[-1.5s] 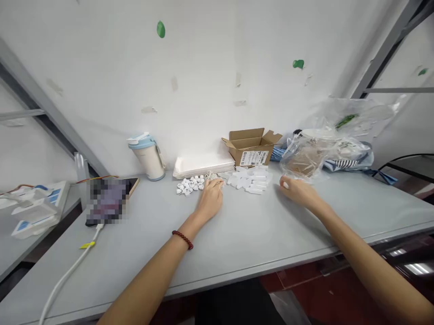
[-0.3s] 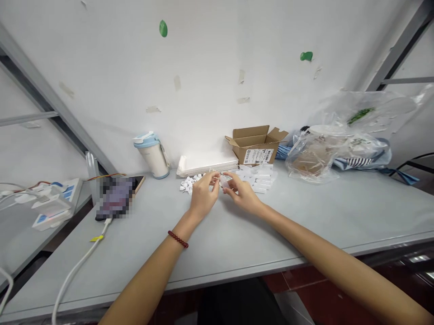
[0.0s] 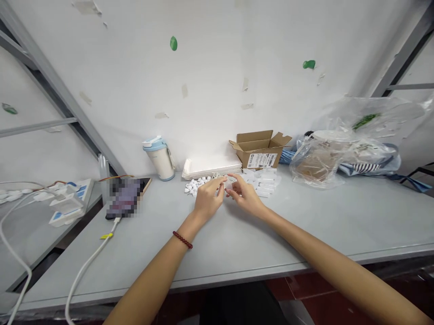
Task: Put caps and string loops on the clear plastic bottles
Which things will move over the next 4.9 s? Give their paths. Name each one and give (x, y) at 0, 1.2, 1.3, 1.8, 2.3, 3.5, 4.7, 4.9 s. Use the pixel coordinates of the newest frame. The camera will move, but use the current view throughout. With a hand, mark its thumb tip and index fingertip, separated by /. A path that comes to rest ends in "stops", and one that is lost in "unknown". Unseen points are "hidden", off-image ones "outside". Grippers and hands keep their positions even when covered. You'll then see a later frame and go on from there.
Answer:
clear plastic bottle: (229, 183) (231, 185) (230, 184) (233, 185) (205, 203) (198, 211) hidden hidden
left hand: (221, 184)/(229, 179) (224, 185)/(231, 183) (223, 186)/(231, 185) (232, 195)/(236, 184) (208, 208)/(211, 196) (205, 223)/(207, 204) (217, 192)/(224, 195) (216, 192)/(225, 194)
right hand: (228, 189)/(226, 176) (229, 187)/(227, 180) (229, 188)/(227, 180) (229, 186)/(230, 185) (215, 209)/(211, 203) (213, 218)/(210, 213) (246, 183)/(237, 179) (246, 182)/(238, 179)

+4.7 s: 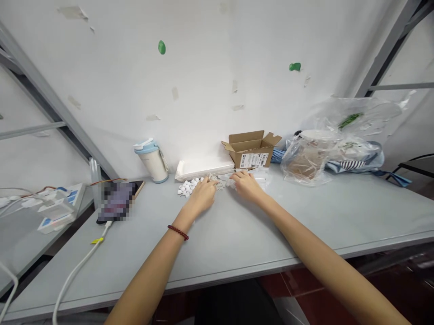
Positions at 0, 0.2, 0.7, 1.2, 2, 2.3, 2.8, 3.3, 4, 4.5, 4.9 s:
clear plastic bottle: hidden hidden hidden (238, 181) (228, 182) (220, 187) (216, 189) (221, 188) (219, 189) (221, 192) (208, 203)
left hand: (209, 193)/(218, 196) (209, 194)/(218, 196) (210, 195)/(218, 199) (203, 183)/(215, 180) (213, 180)/(213, 178) (214, 183)/(215, 182) (215, 183)/(217, 184) (219, 184)/(221, 186) (221, 187)/(220, 194) (221, 200)/(224, 191) (211, 211)/(211, 198)
right hand: (238, 184)/(230, 181) (239, 183)/(231, 180) (248, 176)/(239, 174) (240, 179)/(235, 179) (228, 184)/(226, 184) (221, 191)/(222, 182) (220, 193)/(215, 180) (219, 190)/(218, 182) (216, 194)/(216, 188) (216, 192)/(213, 191) (209, 202)/(208, 208)

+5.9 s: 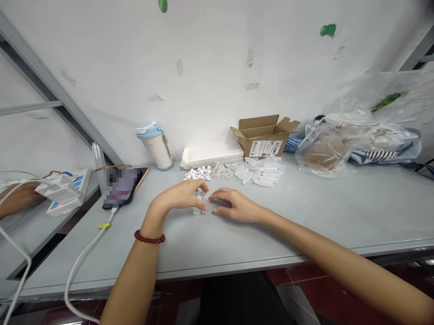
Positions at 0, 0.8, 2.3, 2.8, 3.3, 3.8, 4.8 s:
clear plastic bottle: (197, 209) (194, 208) (199, 202) stops
left hand: (207, 207)/(207, 194) (197, 200)/(200, 196) (201, 212)/(204, 196) stops

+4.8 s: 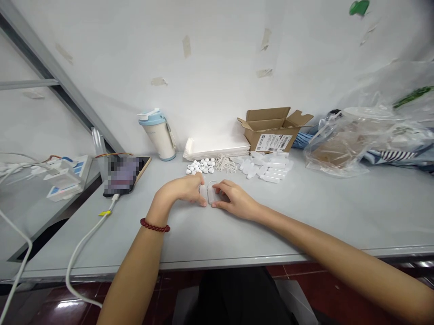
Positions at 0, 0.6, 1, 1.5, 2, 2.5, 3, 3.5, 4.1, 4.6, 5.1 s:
clear plastic bottle: hidden hidden hidden hidden hidden hidden (251, 174) (251, 172) (250, 172) (238, 168) (238, 165)
left hand: (207, 206)/(204, 186) (205, 208)/(205, 188) (205, 211)/(205, 187) (204, 209)/(205, 187) (206, 211)/(206, 189) (209, 165)/(204, 172) (226, 175)/(234, 177) (217, 167)/(229, 148) (218, 166)/(230, 147) (224, 173)/(238, 159) (232, 173)/(244, 161)
right hand: (212, 206)/(211, 190) (211, 205)/(211, 190) (208, 210)/(211, 191) (208, 208)/(211, 190) (208, 208)/(210, 190) (239, 171)/(236, 168) (258, 176)/(247, 173) (259, 174)/(247, 175) (263, 174)/(250, 173) (238, 172)/(238, 163) (238, 171)/(236, 161)

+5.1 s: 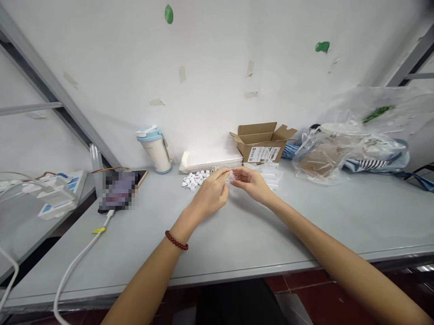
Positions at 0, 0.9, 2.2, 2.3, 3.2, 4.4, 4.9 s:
clear plastic bottle: (231, 177) (228, 180) (228, 185) (226, 186) (213, 202) (211, 207) (212, 207)
left hand: (225, 185)/(236, 173) (232, 176)/(229, 182) (232, 195)/(232, 184) (230, 195)/(231, 185) (214, 212)/(214, 196) (207, 173)/(208, 176) (209, 178)/(211, 182)
right hand: (231, 182)/(229, 173) (227, 185)/(226, 178) (225, 186)/(230, 183) (224, 188)/(228, 185) (218, 203)/(214, 203) (217, 206)/(214, 205) (234, 186)/(227, 183)

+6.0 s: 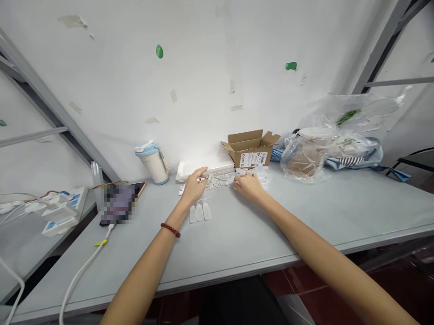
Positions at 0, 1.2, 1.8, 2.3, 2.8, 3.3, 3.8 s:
clear plastic bottle: (237, 183) (224, 180) (221, 184) (224, 185) (221, 182) (219, 185) (220, 186)
purple smartphone with charging cable: (119, 204) (119, 204) (119, 204) (119, 204) (115, 207) (96, 222) (99, 222)
left hand: (204, 182)/(209, 169) (205, 186)/(211, 174) (217, 190)/(222, 178) (195, 183)/(195, 172) (126, 215)/(102, 210) (138, 212)/(125, 197) (216, 193)/(223, 178)
right hand: (234, 183)/(236, 185) (225, 186)/(225, 185) (221, 191)/(219, 176) stops

